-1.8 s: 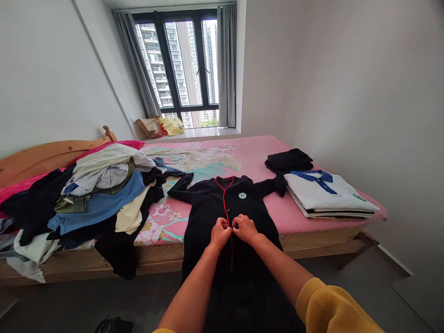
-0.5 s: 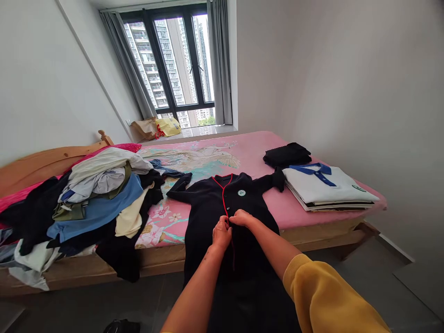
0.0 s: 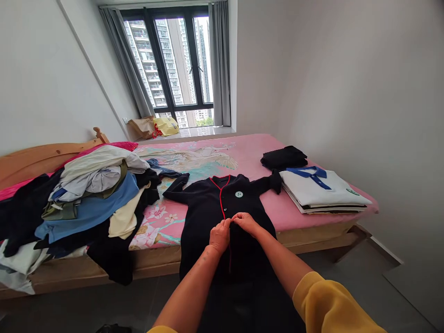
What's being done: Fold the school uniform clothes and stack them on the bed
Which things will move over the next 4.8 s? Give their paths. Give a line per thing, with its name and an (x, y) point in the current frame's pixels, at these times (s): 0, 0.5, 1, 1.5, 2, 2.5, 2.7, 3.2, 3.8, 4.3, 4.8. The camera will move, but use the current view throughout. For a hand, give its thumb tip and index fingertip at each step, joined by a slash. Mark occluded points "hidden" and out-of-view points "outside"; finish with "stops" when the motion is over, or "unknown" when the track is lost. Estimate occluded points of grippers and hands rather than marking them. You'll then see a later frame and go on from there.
left hand: (228, 229)/(232, 222) (227, 235)/(228, 231) (218, 281)/(223, 267) (183, 282)/(198, 265) (165, 308)/(182, 292) (233, 277)/(232, 268) (234, 282)/(232, 274) (235, 286)/(237, 293) (229, 255)/(235, 253) (228, 253)/(233, 252) (229, 255)/(230, 257)
right hand: (235, 219)/(232, 221) (240, 234)/(237, 232) (267, 272)/(259, 261) (285, 265)/(277, 261) (309, 292)/(303, 294) (252, 266)/(246, 268) (250, 267)/(246, 267) (236, 259)/(234, 244) (240, 253)/(238, 257) (239, 255)/(238, 257) (238, 250)/(236, 258)

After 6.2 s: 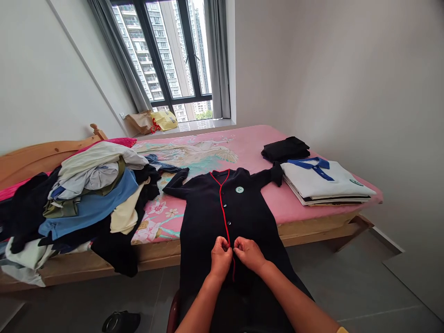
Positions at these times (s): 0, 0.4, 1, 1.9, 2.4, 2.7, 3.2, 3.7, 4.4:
black cardigan with red trim: (227, 216) (228, 217) (227, 216) (229, 219) (228, 219) (228, 219) (229, 226) (228, 228) (226, 219)
left hand: (229, 249)/(228, 247) (227, 250)/(225, 247) (230, 248)/(236, 249) (186, 272)/(180, 267) (186, 272)/(184, 268) (186, 258)/(187, 260) (185, 282)/(187, 285) (179, 288)/(179, 294) (170, 221)/(170, 227)
right hand: (237, 249)/(236, 250) (236, 250)/(235, 251) (234, 246)/(237, 249) (281, 243)/(283, 243) (283, 253)/(280, 256) unknown

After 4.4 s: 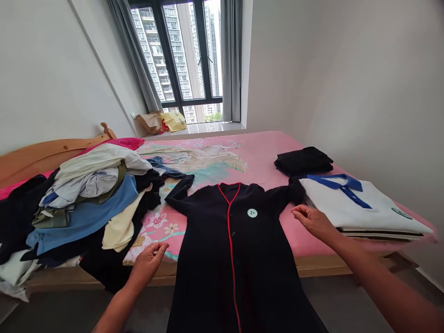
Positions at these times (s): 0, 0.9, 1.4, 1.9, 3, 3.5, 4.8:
black cardigan with red trim: (234, 245) (232, 232) (233, 231) (234, 232) (233, 231) (234, 226) (226, 212)
left hand: (168, 244)/(168, 250) (186, 198)/(185, 197) (191, 195)/(191, 193) (197, 192)/(199, 191) (208, 188)/(204, 191) (165, 161)/(169, 163) (222, 276)/(220, 285)
right hand: (293, 212)/(293, 215) (285, 193)/(285, 192) (284, 190)/(284, 191) (272, 189)/(274, 191) (254, 188)/(254, 189) (273, 138)/(271, 144) unknown

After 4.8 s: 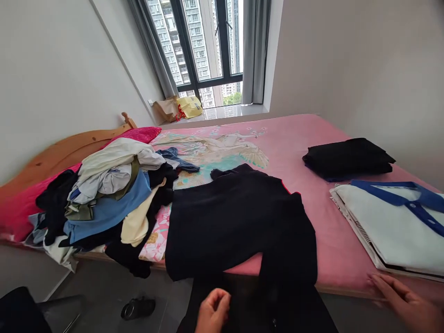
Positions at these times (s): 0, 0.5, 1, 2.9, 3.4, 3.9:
black cardigan with red trim: (239, 219) (233, 220) (237, 228) (249, 186) (248, 193) (255, 222)
left hand: (232, 296)/(229, 303) (184, 276)/(181, 268) (176, 287)/(174, 280) (205, 206)/(205, 212) (199, 218)/(198, 223) (196, 254)/(194, 258)

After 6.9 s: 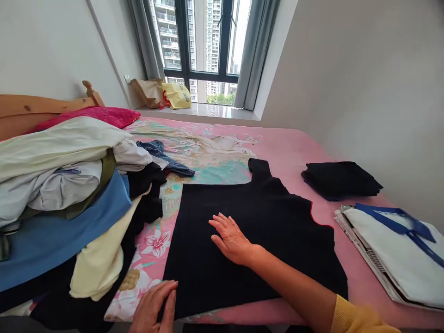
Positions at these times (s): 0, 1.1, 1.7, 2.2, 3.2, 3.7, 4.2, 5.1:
black cardigan with red trim: (253, 239) (254, 236) (247, 232) (247, 232) (247, 232) (246, 232) (248, 233) (251, 234)
left hand: (182, 290)/(184, 275) (234, 253)/(229, 233) (230, 253)/(227, 235) (234, 252)/(229, 232) (234, 252)/(229, 233) (340, 261)/(338, 249) (381, 293)/(368, 263) (203, 253)/(197, 234)
right hand: (212, 235)/(208, 221) (295, 191)/(293, 189) (269, 189)/(271, 179) (286, 202)/(288, 190) (363, 313)/(357, 291) outside unknown

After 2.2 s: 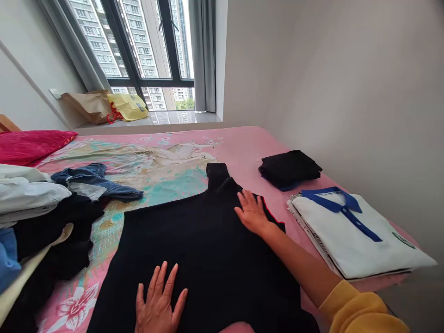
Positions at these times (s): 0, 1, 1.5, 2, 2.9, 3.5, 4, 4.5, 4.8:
left hand: (181, 290)/(176, 266) (181, 290)/(175, 268) (285, 267)/(285, 251) (324, 289)/(313, 258) (137, 310)/(133, 283) outside/(151, 308) (158, 252)/(157, 234) (166, 208)/(155, 201) (215, 213)/(213, 200)
right hand: (237, 211)/(239, 196) (310, 321)/(306, 293) outside unknown

